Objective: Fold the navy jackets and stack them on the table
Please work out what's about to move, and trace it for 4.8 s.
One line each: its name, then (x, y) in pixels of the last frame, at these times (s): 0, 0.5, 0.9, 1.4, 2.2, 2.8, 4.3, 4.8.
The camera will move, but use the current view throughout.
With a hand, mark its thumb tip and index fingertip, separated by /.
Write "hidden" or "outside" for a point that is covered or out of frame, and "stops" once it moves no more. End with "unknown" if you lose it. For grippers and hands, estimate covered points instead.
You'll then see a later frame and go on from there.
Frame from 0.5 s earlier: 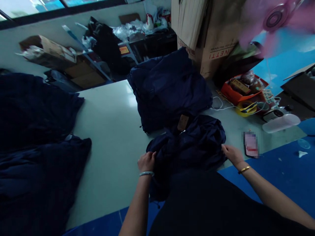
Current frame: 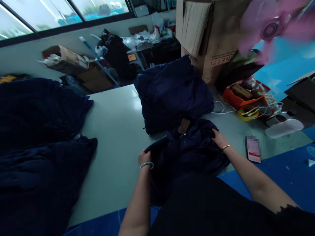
navy jacket: (186, 155) (185, 156) (186, 156) (188, 157) (181, 142) (185, 147) (183, 151) (183, 150)
left hand: (150, 149)/(149, 150) (138, 160)/(133, 159) (172, 147)/(169, 143) (178, 149)/(177, 152) (159, 114)/(151, 111) (173, 170)/(169, 161) (131, 158)/(139, 158) (139, 149)/(138, 143)
right hand: (212, 138)/(212, 129) (215, 132)/(217, 126) (197, 136)/(197, 131) (203, 142)/(200, 139) (187, 111)/(190, 102) (209, 161)/(208, 151) (195, 156)/(191, 150) (190, 156)/(187, 149)

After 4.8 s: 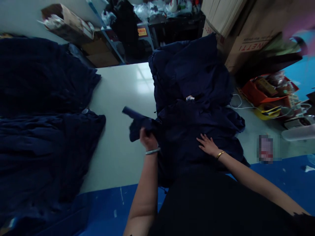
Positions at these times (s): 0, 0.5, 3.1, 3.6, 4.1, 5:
left hand: (151, 131)/(150, 125) (173, 143)/(175, 140) (195, 147)/(194, 138) unknown
right hand: (199, 146)/(196, 139) (204, 135)/(202, 133) (243, 116)/(240, 114) (211, 141)/(210, 136) (224, 134)/(221, 135) (225, 110)/(222, 107)

